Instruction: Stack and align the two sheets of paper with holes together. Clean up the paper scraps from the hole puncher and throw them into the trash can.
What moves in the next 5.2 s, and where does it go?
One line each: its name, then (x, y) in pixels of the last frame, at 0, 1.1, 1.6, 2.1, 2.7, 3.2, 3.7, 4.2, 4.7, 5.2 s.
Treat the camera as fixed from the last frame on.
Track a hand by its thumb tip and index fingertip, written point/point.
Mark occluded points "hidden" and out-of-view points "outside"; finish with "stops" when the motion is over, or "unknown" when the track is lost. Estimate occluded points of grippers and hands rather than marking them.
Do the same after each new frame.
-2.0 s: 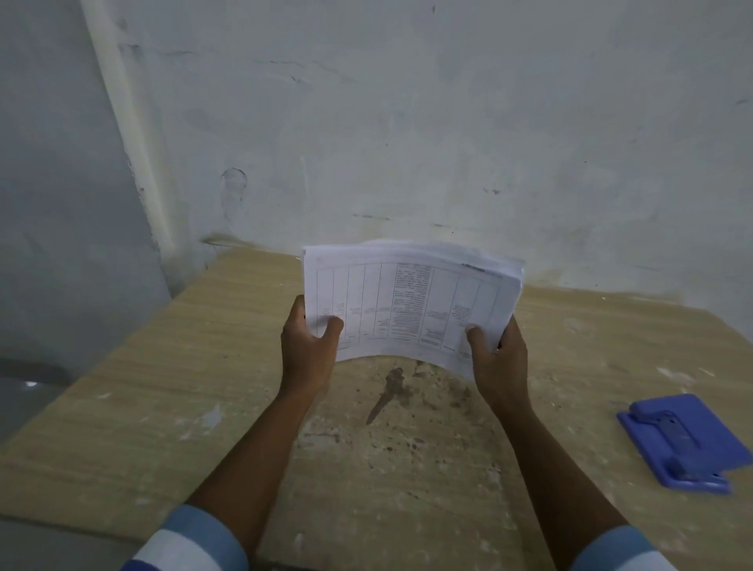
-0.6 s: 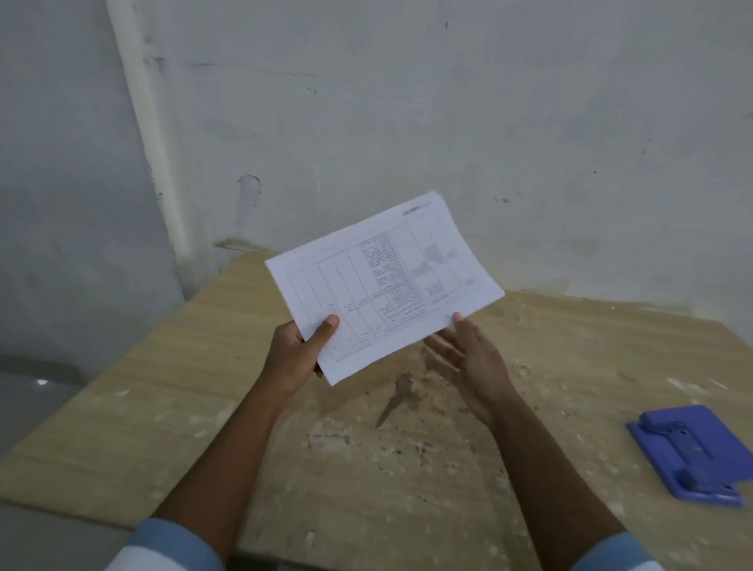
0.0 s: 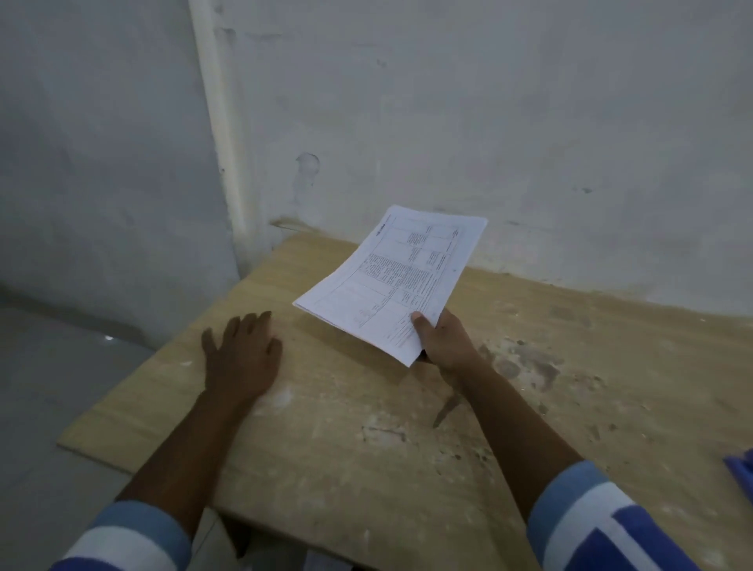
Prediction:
stack of printed white paper: (394, 278) (314, 283) (451, 285) stops
blue hole puncher: (742, 471) (742, 471) (742, 471) (742, 471) (742, 471) outside outside outside outside outside
left hand: (275, 335)/(267, 315) (266, 340)/(244, 323) (265, 340)/(243, 325) (372, 364)/(369, 338) (717, 485)/(704, 430) outside outside outside outside outside
right hand: (416, 311)/(414, 298) (344, 296)/(372, 286) (376, 296)/(378, 288) (440, 357)/(438, 345) outside outside outside outside outside outside

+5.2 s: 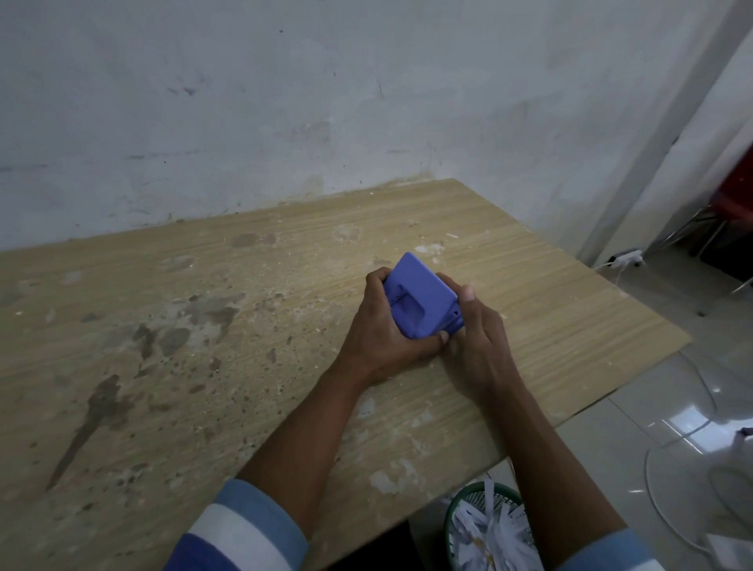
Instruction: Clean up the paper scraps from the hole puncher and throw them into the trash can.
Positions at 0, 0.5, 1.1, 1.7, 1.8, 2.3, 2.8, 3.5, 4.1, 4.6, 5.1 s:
blue hole puncher: (421, 298) (426, 299) (424, 297) (419, 294) (418, 296) (416, 292) (358, 320) (355, 335) (355, 335) (374, 350) (374, 350)
left hand: (446, 334)/(400, 275) (447, 335)/(402, 274) (447, 332)/(402, 273) (444, 330)/(399, 273) (443, 331)/(398, 273) (437, 327)/(394, 266) (377, 352)/(342, 282) (372, 366)/(338, 293) (372, 369)/(332, 289) (389, 260)/(380, 252) (406, 314)/(388, 292)
right hand: (466, 286)/(433, 278) (480, 284)/(448, 269) (476, 288)/(451, 266) (453, 295)/(438, 272) (455, 302)/(437, 282) (479, 282)/(447, 268) (448, 296)/(436, 292) (438, 330)/(431, 327) (424, 349)/(433, 349) (436, 329)/(434, 336) (442, 312)/(444, 312)

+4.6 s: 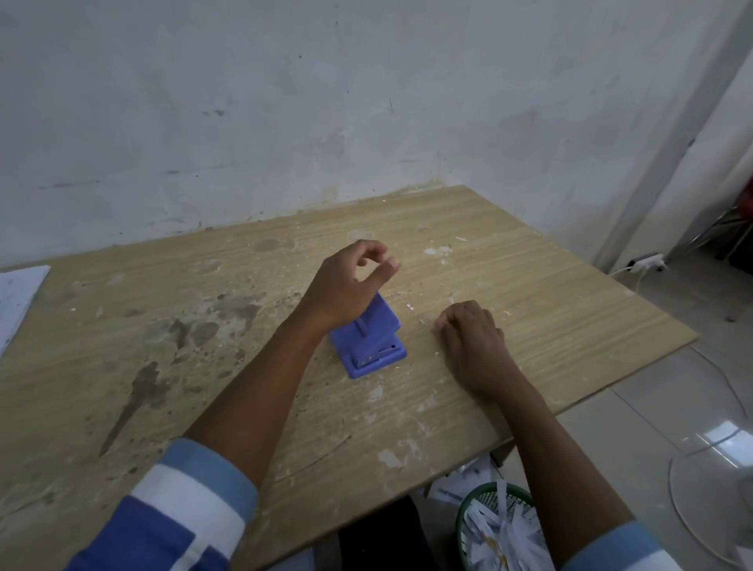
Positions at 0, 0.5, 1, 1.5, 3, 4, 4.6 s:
tiny white paper scraps: (409, 307) (409, 306) (409, 306) (408, 305) hidden (614, 514) hidden
left hand: (396, 258)/(388, 251) (414, 310)/(398, 290) (413, 308)/(404, 283) (408, 291)/(402, 295) (404, 299)/(408, 302) (623, 503)/(617, 496) (535, 530)/(533, 535)
right hand: (442, 323)/(440, 329) (448, 307)/(450, 307) (441, 308)/(444, 309) (448, 302)/(444, 291) (445, 303)/(443, 299) (617, 485)/(615, 475) (545, 541)/(542, 538)

